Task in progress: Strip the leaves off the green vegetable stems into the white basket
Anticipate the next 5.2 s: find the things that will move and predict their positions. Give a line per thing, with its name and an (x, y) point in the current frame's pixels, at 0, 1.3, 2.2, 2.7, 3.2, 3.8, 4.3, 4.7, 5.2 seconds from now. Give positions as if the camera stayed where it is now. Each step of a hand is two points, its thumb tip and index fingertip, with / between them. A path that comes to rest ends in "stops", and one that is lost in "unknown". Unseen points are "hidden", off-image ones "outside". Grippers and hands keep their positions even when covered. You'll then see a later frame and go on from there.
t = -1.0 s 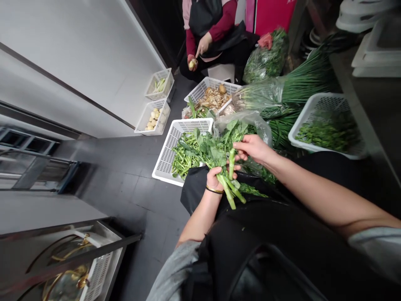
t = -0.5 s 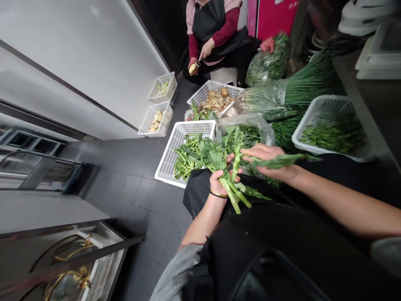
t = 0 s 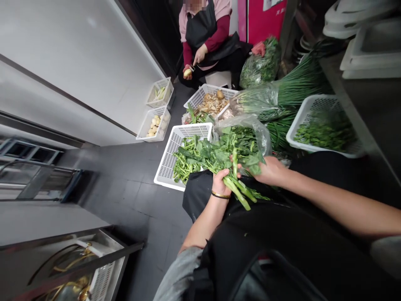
bunch of leafy green stems: (224, 166) (218, 166) (220, 159) (220, 162) (219, 162) (217, 162) (215, 158) (158, 141) (214, 158)
left hand: (226, 171)/(231, 162) (217, 167)/(224, 163) (231, 161)/(232, 160) (230, 163)/(228, 161) (231, 164)/(227, 160) (226, 163)/(224, 161) (221, 161)/(221, 162) (169, 140)/(171, 140) (226, 157)/(224, 156)

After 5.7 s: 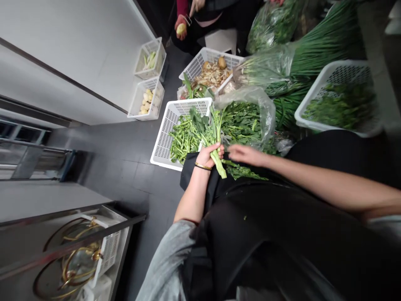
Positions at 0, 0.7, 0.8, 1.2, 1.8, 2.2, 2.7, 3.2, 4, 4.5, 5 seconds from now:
bunch of leafy green stems: (211, 140) (192, 143) (201, 141) (223, 138) (223, 142) (213, 138) (150, 115) (223, 131) (216, 131) (221, 131) (214, 134)
left hand: (223, 143)/(221, 146) (207, 150)/(206, 148) (217, 146)/(215, 145) (235, 139)/(236, 141) (237, 146)/(237, 143) (227, 142)/(226, 143) (173, 117)/(170, 118) (232, 143)/(233, 139) (227, 135)/(224, 137) (238, 145)/(234, 141) (226, 140)/(224, 138)
right hand: (228, 158)/(225, 153) (201, 125)/(207, 126) (214, 124)/(222, 131) (256, 125)/(252, 123) (244, 120)/(246, 128) (260, 154)/(260, 155) (248, 153)/(247, 151) (234, 134)/(237, 135) (252, 160)/(242, 158) (234, 137)/(238, 140) (253, 154)/(257, 152)

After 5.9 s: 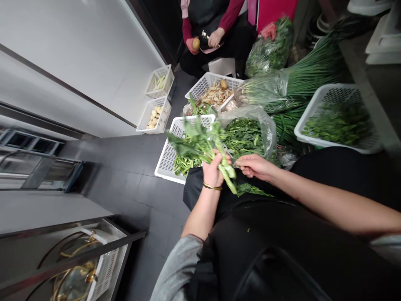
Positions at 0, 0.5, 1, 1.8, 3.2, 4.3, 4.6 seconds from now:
bunch of leafy green stems: (207, 149) (215, 140) (220, 144) (223, 148) (214, 144) (232, 153) (232, 159)
left hand: (220, 152)/(217, 151) (220, 154)/(222, 154) (231, 154)/(229, 152) (240, 159)/(231, 155) (211, 146)/(219, 148) (233, 154)/(231, 156) (234, 158)/(233, 159)

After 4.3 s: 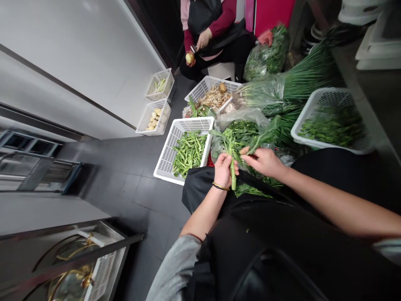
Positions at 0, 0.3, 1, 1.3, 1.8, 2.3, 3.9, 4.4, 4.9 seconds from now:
bunch of leafy green stems: (231, 154) (230, 160) (238, 160) (227, 157) (228, 161) (238, 153) hidden hidden hidden
left hand: (231, 155)/(230, 157) (232, 159)/(232, 160) (237, 158)/(235, 159) (228, 153)/(231, 156) (231, 156)/(232, 159) (243, 161)/(240, 161) unknown
right hand: (242, 159)/(239, 157) (237, 163)/(234, 162) (239, 160)/(244, 164) (259, 174)/(267, 172) (241, 167)/(244, 169) (239, 151)/(246, 158) (310, 124)/(324, 122) (244, 156)/(244, 146) (248, 145)/(245, 143)

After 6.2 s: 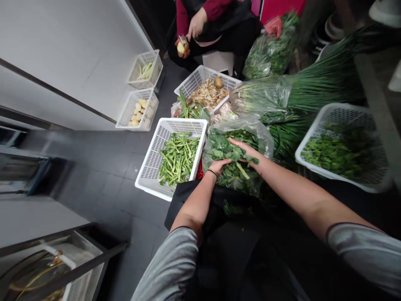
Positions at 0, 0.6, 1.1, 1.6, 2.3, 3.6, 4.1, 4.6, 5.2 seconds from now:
bunch of leafy green stems: (229, 156) (213, 158) (218, 202) (214, 200) (216, 198) (223, 203) (215, 197) (141, 154) (216, 185)
left hand: (233, 159)/(231, 154) (221, 164)/(222, 160) (230, 214)/(229, 201) (231, 218)/(225, 202) (233, 212)/(227, 203) (230, 219)/(229, 202) (225, 201)/(223, 195) (155, 153)/(157, 157) (226, 189)/(225, 183)
right hand: (228, 138)/(224, 149) (245, 148)/(240, 148) (233, 195)/(227, 188) (231, 194)/(239, 193) (230, 196)/(234, 192) (240, 196)/(248, 201) (251, 211)/(252, 206) (261, 207)/(264, 210) (229, 193)/(229, 185)

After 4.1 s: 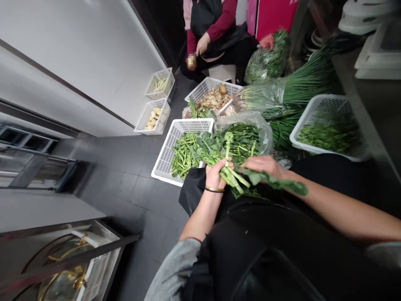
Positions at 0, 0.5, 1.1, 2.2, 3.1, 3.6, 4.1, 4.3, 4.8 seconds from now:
bunch of leafy green stems: (219, 159) (163, 134) (220, 152) (220, 152) (217, 157) (221, 160) (218, 163) (228, 162) (178, 134)
left hand: (226, 160)/(226, 159) (173, 133)/(175, 138) (227, 152)/(227, 152) (235, 165)/(229, 163) (228, 163)/(229, 163) (232, 164)/(233, 166) (221, 161)/(225, 171) (229, 163)/(231, 175) (188, 134)/(187, 136)
right hand: (247, 167)/(249, 167) (262, 184)/(264, 183) (230, 155)/(231, 154) (231, 154)/(242, 158) (233, 157)/(238, 161) (233, 150)/(237, 158) unknown

